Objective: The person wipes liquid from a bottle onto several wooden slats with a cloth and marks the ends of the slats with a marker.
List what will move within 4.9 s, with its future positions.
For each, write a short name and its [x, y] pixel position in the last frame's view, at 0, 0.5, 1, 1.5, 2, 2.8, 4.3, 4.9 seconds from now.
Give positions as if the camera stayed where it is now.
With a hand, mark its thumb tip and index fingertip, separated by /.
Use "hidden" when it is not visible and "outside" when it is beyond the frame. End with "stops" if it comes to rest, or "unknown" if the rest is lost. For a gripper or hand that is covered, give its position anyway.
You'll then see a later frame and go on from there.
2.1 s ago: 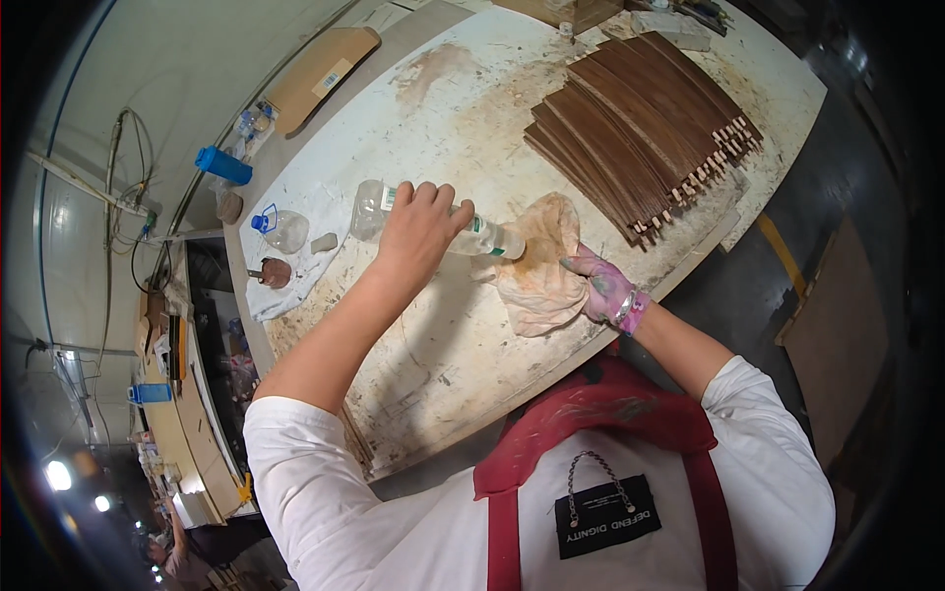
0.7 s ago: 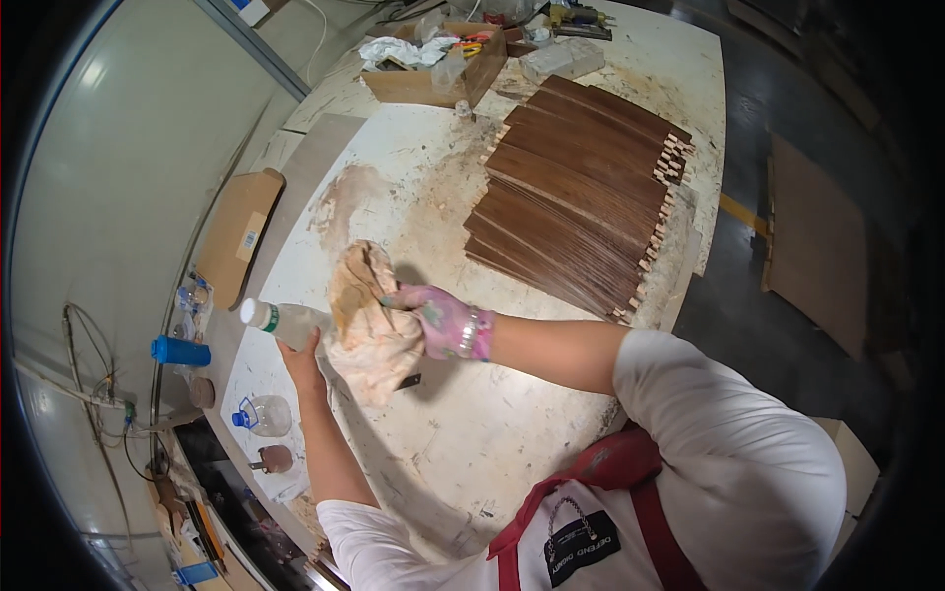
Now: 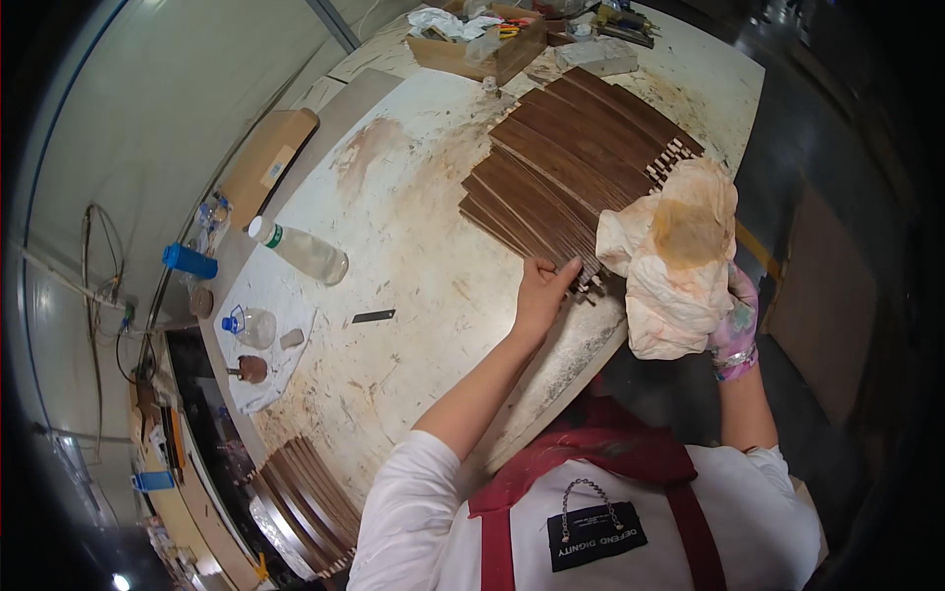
stained beige cloth: [673, 259] [610, 272] [386, 392] [397, 399] [431, 306] [455, 317] [483, 354] [570, 378]
brown wooden slat with dowels: [517, 244] [455, 308] [440, 383] [444, 375] [438, 406] [438, 411] [309, 497] hidden
left hand: [571, 261]/[559, 272] [418, 361]/[428, 355] [440, 442]/[390, 427] [442, 442]/[389, 427] [420, 458]/[448, 456] [421, 464]/[451, 452] [339, 488]/[316, 474] [539, 210]/[500, 219]
right hand: [714, 274]/[701, 248] [674, 253]/[640, 239] [429, 406]/[413, 396] [433, 419]/[430, 408] [453, 337]/[458, 324] [458, 330]/[463, 306] [490, 357]/[500, 343] [584, 399]/[574, 375]

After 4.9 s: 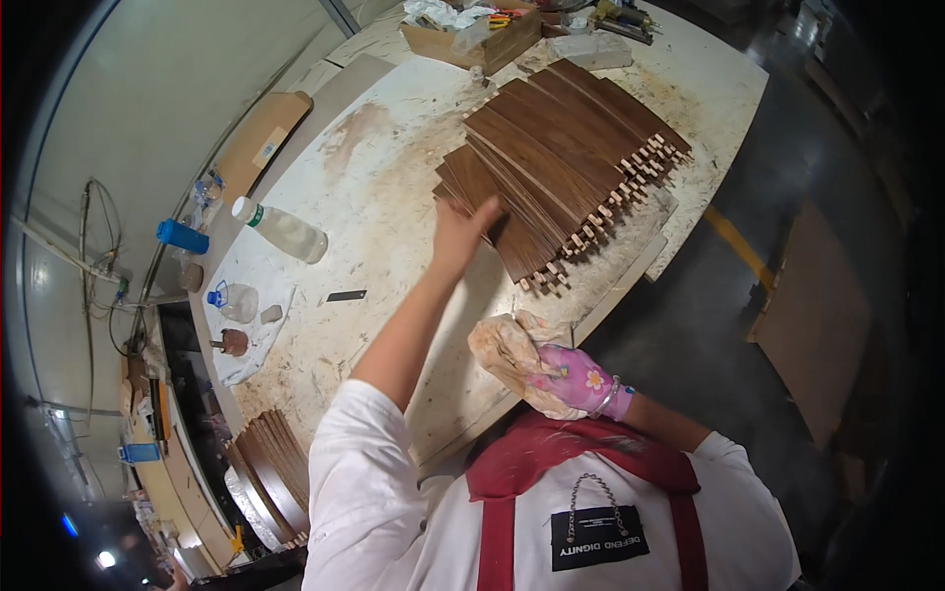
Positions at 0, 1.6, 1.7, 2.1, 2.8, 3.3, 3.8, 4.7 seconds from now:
stained beige cloth: [517, 359] [370, 398] [373, 380] [376, 344] [453, 259] [442, 265] [468, 361] [522, 312]
brown wooden slat with dowels: [499, 217] [376, 367] [376, 369] [373, 389] [246, 469] [257, 496] [255, 471] [255, 471]
left hand: [495, 199]/[462, 207] [383, 415]/[405, 411] [386, 418]/[407, 413] [386, 416]/[412, 408] [302, 508]/[299, 496] [304, 512]/[285, 512] [440, 354]/[458, 352] [385, 349]/[390, 350]
right hand: [528, 381]/[523, 357] [390, 394]/[392, 387] [395, 377]/[398, 368] [406, 373]/[409, 352] [460, 259]/[461, 246] [452, 270]/[454, 255] [465, 336]/[449, 326] [535, 274]/[520, 262]

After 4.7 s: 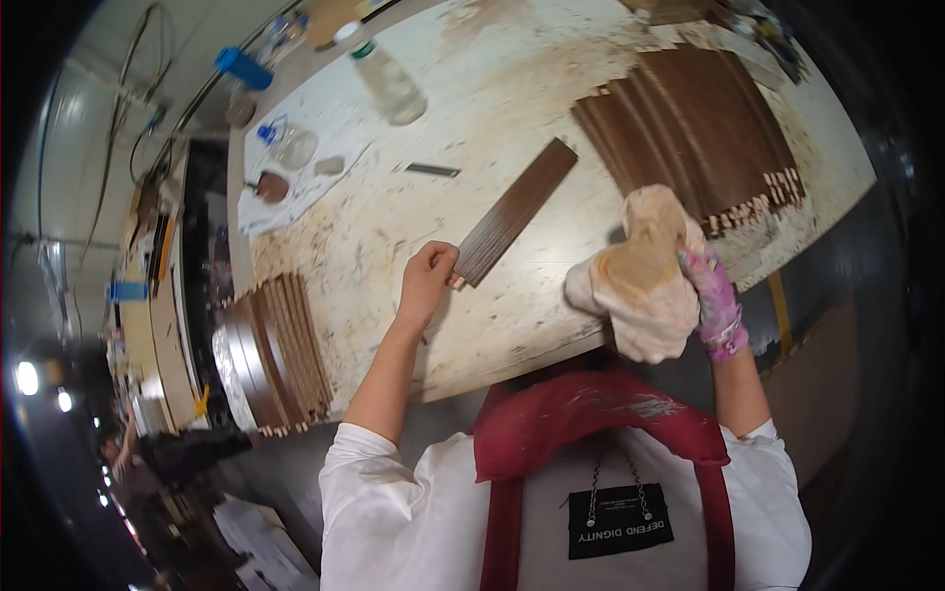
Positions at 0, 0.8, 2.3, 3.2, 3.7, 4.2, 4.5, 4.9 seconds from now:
stained beige cloth: [644, 278] [463, 205] [514, 175] [552, 175] [360, 179] stops
brown wooden slat with dowels: [514, 211] [494, 250] [484, 272] [476, 279] [396, 295] [397, 301] stops
left hand: [456, 251]/[459, 254] [466, 307]/[434, 271] [437, 327]/[465, 334] [434, 338]/[463, 340] [374, 360]/[398, 356] [370, 366]/[400, 359] [372, 370]/[405, 366] [371, 374]/[402, 372]
right hand: [680, 248]/[661, 226] [506, 197]/[500, 168] [537, 176]/[542, 173] [575, 175]/[587, 155] [445, 168]/[453, 153] [325, 183]/[326, 178] [334, 183]/[334, 177] [366, 196]/[373, 192]

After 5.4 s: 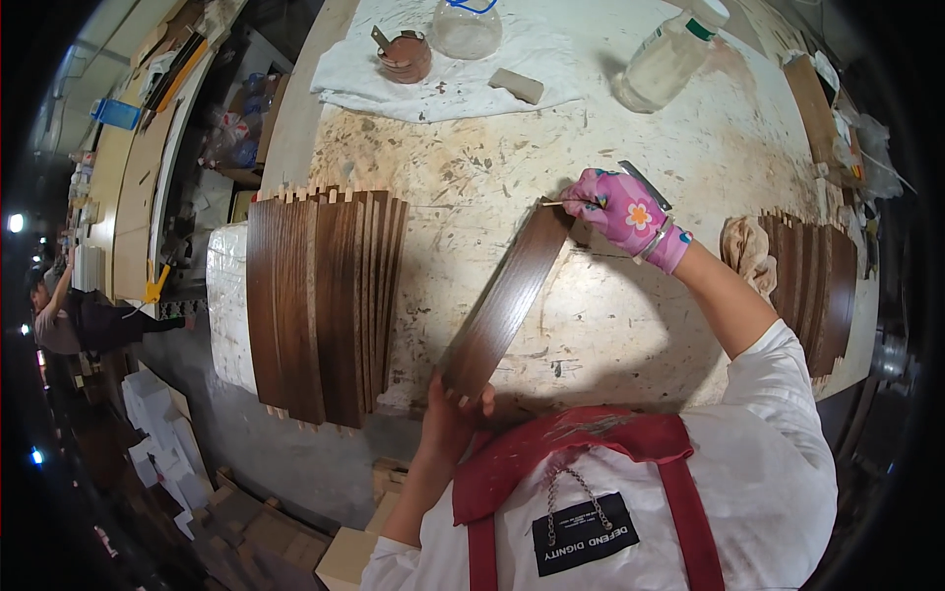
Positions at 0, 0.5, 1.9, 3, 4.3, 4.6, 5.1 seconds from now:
stained beige cloth: [749, 254] [749, 254] [749, 254] [748, 301] [748, 394] [732, 384] [686, 346]
brown wooden slat with dowels: [509, 298] [510, 295] [512, 295] [542, 339] [546, 329] [564, 328] [549, 349]
thin marker stick: [563, 202] [557, 206] [504, 78] hidden hidden hidden hidden
left hand: [436, 367]/[474, 372] [436, 365]/[478, 372] [435, 365]/[477, 367] [503, 409]/[507, 383] [599, 253]/[585, 227] [638, 297]/[631, 267] [620, 330]/[624, 286]
right hand: [574, 211]/[572, 208] [561, 209]/[565, 209] [501, 84]/[499, 81] [730, 280]/[742, 248] [730, 291]/[736, 261] [699, 325]/[706, 302] [649, 299]/[646, 284]

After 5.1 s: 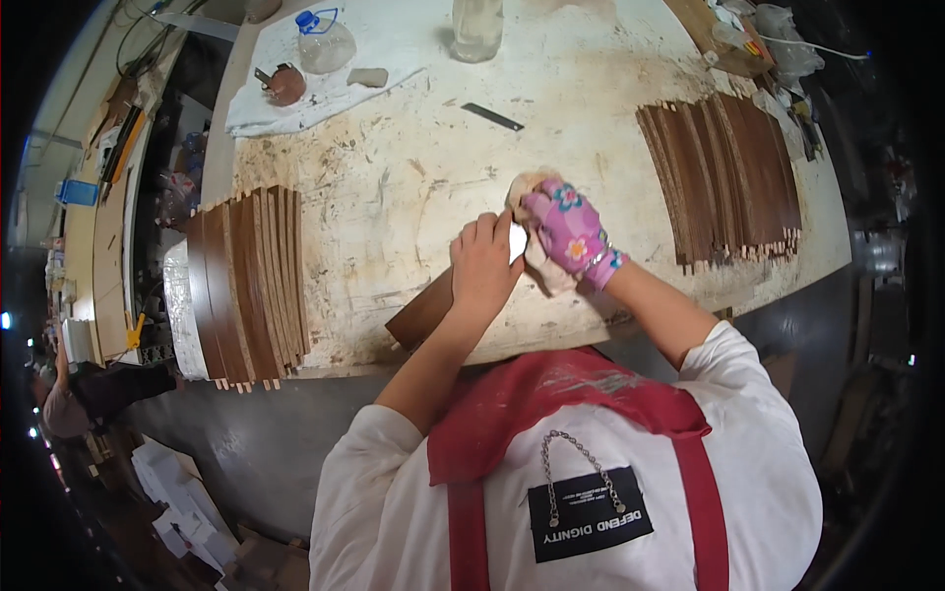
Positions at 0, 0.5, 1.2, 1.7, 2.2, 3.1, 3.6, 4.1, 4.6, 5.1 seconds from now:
stained beige cloth: [534, 222] [587, 183] [547, 198] [599, 189] [609, 197] [610, 196] [609, 201] [552, 282] [656, 269] [201, 226]
brown wooden slat with dowels: [450, 290] [457, 280] [453, 280] [452, 277] [303, 236] [227, 293] [226, 304] hidden hidden hidden
left hand: [518, 256]/[505, 212] [524, 252]/[507, 210] [518, 257]/[503, 213] [523, 253]/[509, 212] [254, 217]/[217, 175] [241, 349]/[221, 362] [297, 331]/[275, 325] [530, 234]/[545, 233] [340, 193]/[316, 172] [291, 294]/[250, 268]
right hand: [535, 218]/[527, 204] [580, 175]/[577, 169] [541, 184]/[540, 176] [593, 172]/[593, 160] [610, 175]/[614, 159] [614, 176]/[619, 161] [611, 175]/[616, 161] [606, 235]/[597, 210] [692, 267]/[675, 246] [251, 260]/[239, 250]

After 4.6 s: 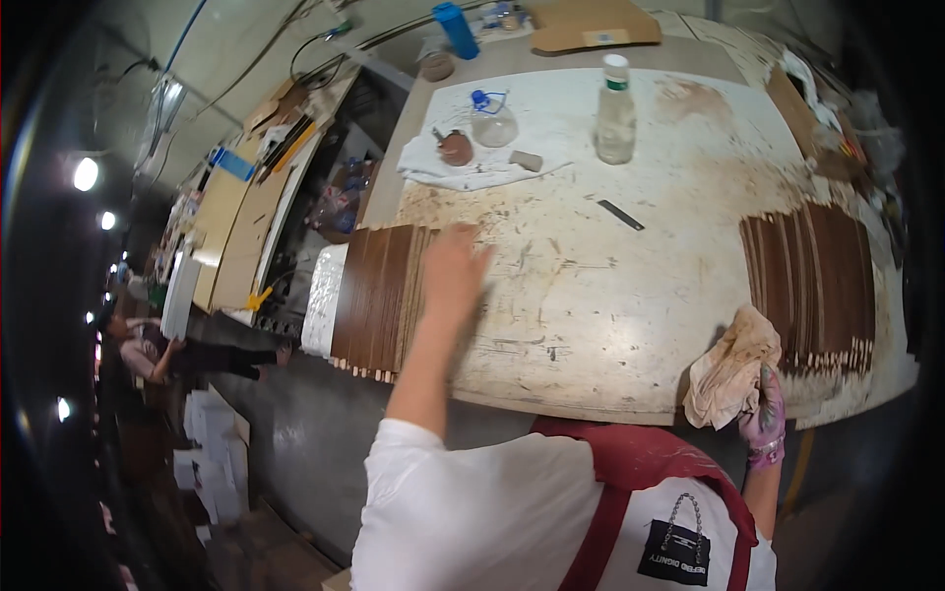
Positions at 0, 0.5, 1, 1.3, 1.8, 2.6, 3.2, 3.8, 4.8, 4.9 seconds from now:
stained beige cloth: [731, 369] [392, 238] [551, 233] [669, 308] [800, 418] [763, 347] [639, 284] [716, 232] [732, 147] [723, 97]
brown wooden slat with dowels: hidden hidden hidden hidden [820, 282] [653, 289] [641, 295] [644, 294] stops
left hand: [491, 250]/[476, 228] [426, 317]/[398, 286] [439, 304]/[413, 275] [645, 299]/[650, 291] [815, 290]/[793, 238] [621, 287]/[620, 269] [595, 354]/[583, 310] [599, 356]/[589, 311] [629, 133]/[598, 87] [642, 140]/[618, 92]
right hand: [762, 370]/[752, 350] [406, 278]/[397, 268] [586, 215]/[575, 197] [704, 305]/[685, 281] [817, 432]/[816, 409] [782, 360]/[782, 330] [647, 291]/[643, 289] [702, 241]/[703, 234] [753, 130]/[743, 113] [731, 81]/[723, 70]

